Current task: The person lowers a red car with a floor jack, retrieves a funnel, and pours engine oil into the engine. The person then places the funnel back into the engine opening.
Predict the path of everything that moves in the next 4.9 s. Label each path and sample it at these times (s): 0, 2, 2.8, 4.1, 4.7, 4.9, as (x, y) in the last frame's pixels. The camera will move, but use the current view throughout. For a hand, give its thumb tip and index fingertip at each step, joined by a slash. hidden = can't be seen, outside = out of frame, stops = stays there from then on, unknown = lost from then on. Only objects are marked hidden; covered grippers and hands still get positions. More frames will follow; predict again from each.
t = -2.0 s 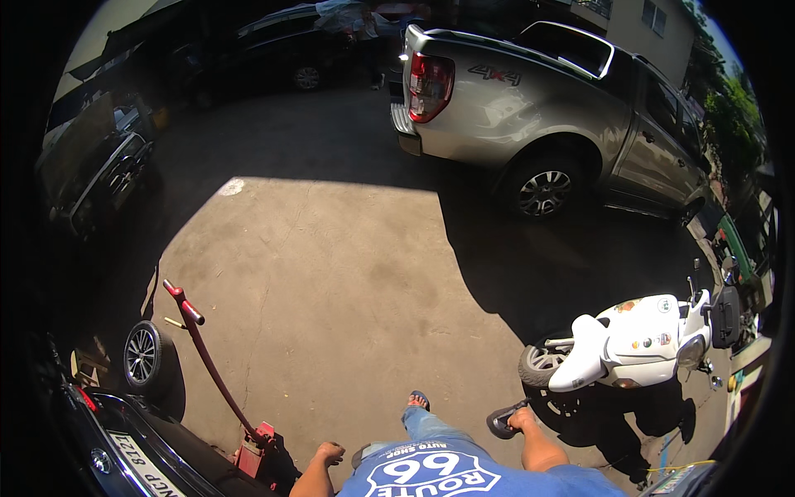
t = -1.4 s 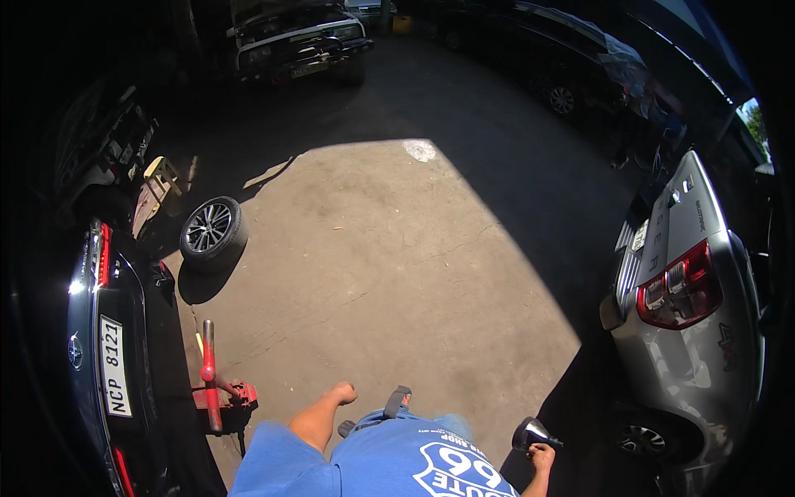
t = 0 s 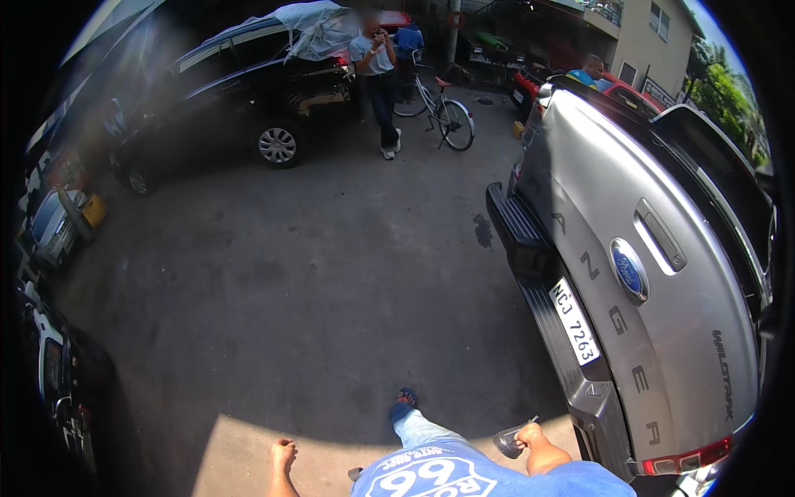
black plastic funnel: (511, 441) (467, 191) (514, 161) (525, 124) (521, 80) (516, 73)
left hand: (294, 446)/(293, 443) (405, 130)/(407, 130) (456, 132)/(457, 133) (497, 107)/(497, 110) (496, 88)/(496, 90) (500, 81)/(500, 82)
right hand: (513, 437)/(513, 436) (467, 192)/(466, 194) (516, 161)/(515, 161) (525, 123)/(523, 124) (522, 81)/(522, 82) (517, 74)/(517, 75)

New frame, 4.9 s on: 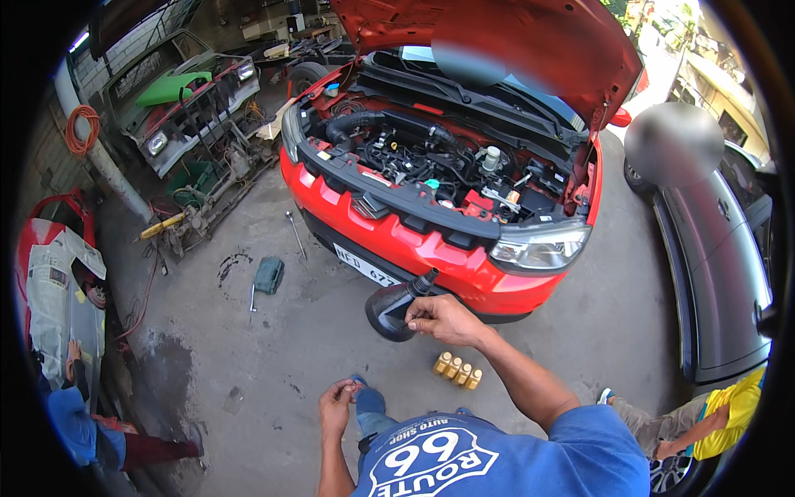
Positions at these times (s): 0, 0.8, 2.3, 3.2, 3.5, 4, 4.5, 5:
black plastic funnel: (394, 309) (369, 172) (365, 130) (366, 131) (366, 132) (373, 141) (374, 143) (367, 137)
left hand: (350, 388)/(352, 383) (353, 178)/(357, 178) (351, 142)/(354, 142) (348, 141)/(356, 132) (350, 131)/(354, 124) (358, 131)/(355, 132) stops
right hand: (412, 327)/(413, 324) (381, 167)/(381, 166) (404, 181)/(413, 176) (402, 185)/(411, 178) (401, 180)/(410, 175) (368, 150)/(376, 147) (369, 153)/(370, 151) (375, 136)/(376, 132)

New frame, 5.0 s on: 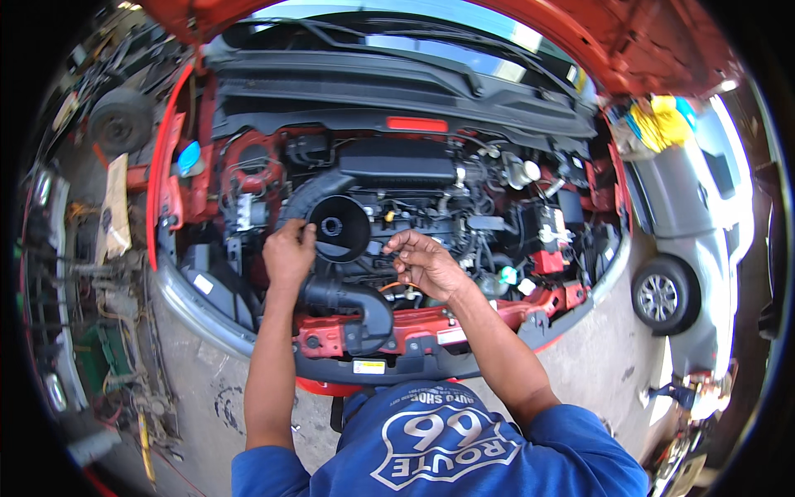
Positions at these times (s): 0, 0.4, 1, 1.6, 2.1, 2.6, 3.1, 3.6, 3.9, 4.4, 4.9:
gray cloth rag: (106, 219) (106, 219) (106, 219) (106, 219) (106, 219) (106, 219) (106, 219) (106, 219) (111, 225) (106, 282) (128, 415)
left hand: (312, 226)/(304, 226) (300, 219)/(291, 221) (307, 248)/(282, 224) (370, 459)/(368, 464) (299, 466)/(299, 464) (191, 412)/(190, 407) (128, 352)/(129, 351) (118, 265)/(117, 259) (119, 244)/(119, 239) (133, 257)/(129, 253) (157, 396)/(167, 397)
right hand: (399, 258)/(393, 245) (454, 300)/(449, 305) (466, 357)/(467, 359) (395, 394)/(392, 391) (273, 409)/(273, 404) (172, 346)/(171, 341) (125, 286)/(127, 283) (141, 270)/(147, 266) (132, 297)/(141, 298) (127, 310)/(136, 310) (169, 415)/(176, 415)

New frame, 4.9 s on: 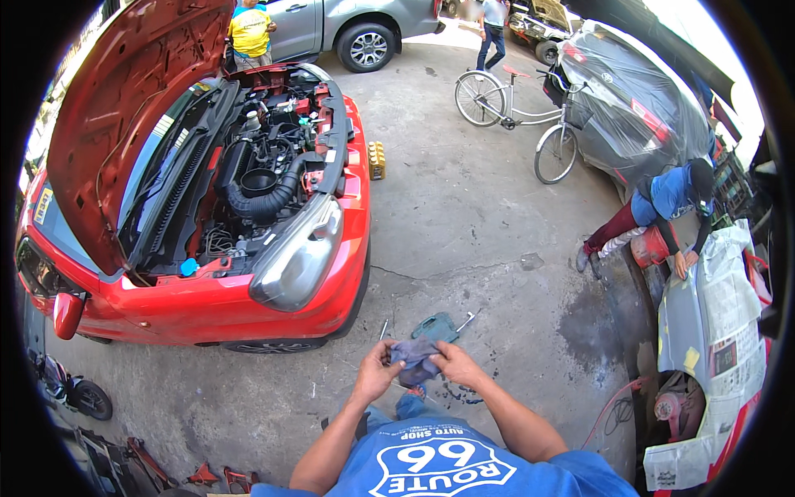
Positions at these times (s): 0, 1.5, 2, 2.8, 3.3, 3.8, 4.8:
black plastic funnel: (257, 183) (257, 183) (255, 187) (337, 80) (366, 86) (370, 94) (360, 98)
gray cloth rag: (414, 360) hidden (360, 95) (358, 71) (388, 44) (377, 62) (370, 65)
left hand: (404, 363)/(399, 347) (207, 232)/(177, 214) (251, 212)/(241, 228) (328, 82)/(328, 89) (348, 80)/(357, 79) (352, 86)/(362, 88) (339, 90)/(352, 91)
right hand: (429, 358)/(431, 356) (528, 35)/(526, 25) (372, 109)/(358, 111) (347, 77)/(342, 77) (385, 60)/(386, 60) (374, 77)/(377, 78) (372, 77)/(375, 80)

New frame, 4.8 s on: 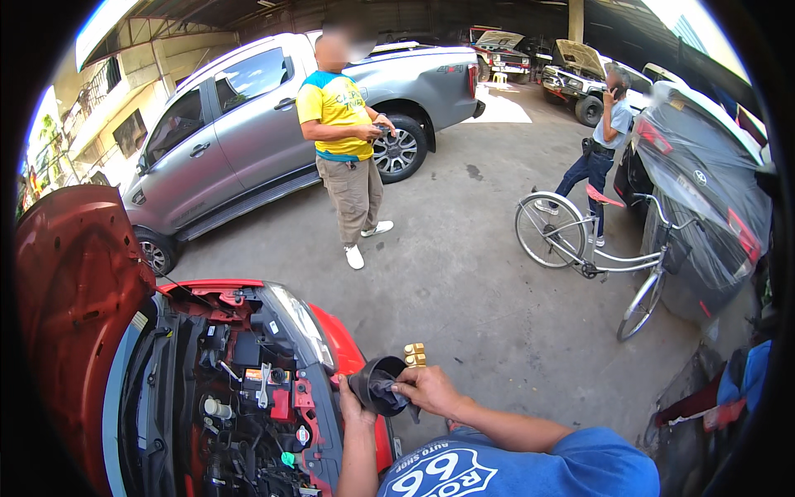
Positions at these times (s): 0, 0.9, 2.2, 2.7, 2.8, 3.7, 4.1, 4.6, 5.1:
black plastic funnel: (379, 385) (373, 383) (399, 388) (394, 386) (390, 382) (368, 377) (377, 391) (351, 385) (360, 383)
gray cloth rag: (386, 394) (385, 389) (440, 382) (429, 383) (416, 379) (404, 410) (399, 422) (370, 393) (385, 417)
left hand: (337, 374)/(363, 368) (332, 371)/(355, 363) (363, 362)/(379, 365) (352, 361)/(370, 368) (353, 357)/(369, 368) (328, 369)/(346, 366) (334, 366)/(352, 368) (330, 367)/(356, 365) (324, 369)/(344, 373)
right hand: (394, 388)/(401, 387) (389, 390)/(393, 385) (391, 401)/(387, 392) (377, 395)/(375, 385) (376, 395)/(373, 385) (377, 388)/(375, 382) (368, 399)/(357, 385) (364, 369)/(357, 378) (343, 382)/(336, 384)

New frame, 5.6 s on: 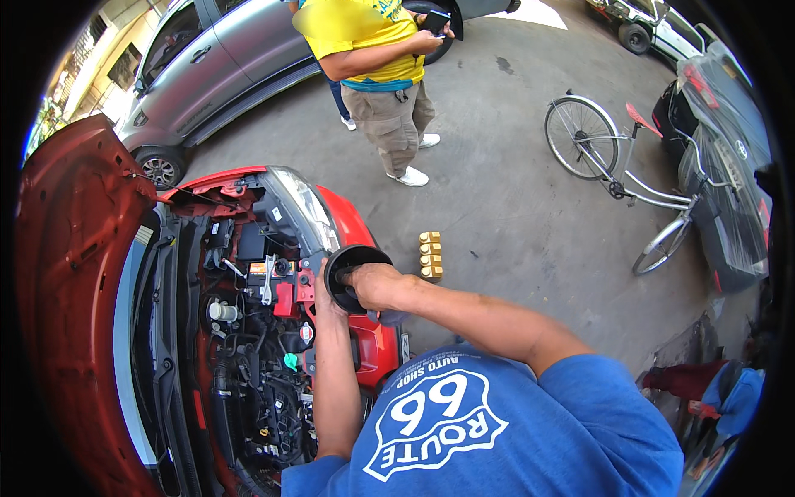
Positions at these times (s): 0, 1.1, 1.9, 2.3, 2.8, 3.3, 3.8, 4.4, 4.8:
black plastic funnel: (355, 276) (364, 282) (376, 288) (365, 280) (366, 282) (374, 294) (351, 284) (333, 286) (362, 286)
gray cloth rag: (389, 316) (393, 311) (389, 325) (368, 308) (395, 319) (397, 329) (373, 300) (359, 300) (391, 328)
left hand: (323, 259)/(341, 253) (330, 257)/(350, 259) (342, 253)/(354, 263) (328, 264)/(346, 259) (323, 268)/(342, 262) (330, 268)/(351, 271) (315, 269)/(333, 260) (305, 273)/(322, 258) (317, 275)/(337, 267)
right hand: (366, 295)/(343, 280) (354, 292)/(350, 282) (361, 296)/(354, 282) (362, 292)/(358, 288) (363, 290)/(358, 275) (365, 299)/(359, 291) (370, 284)/(358, 282) (356, 278)/(347, 268) (354, 296)/(353, 292)

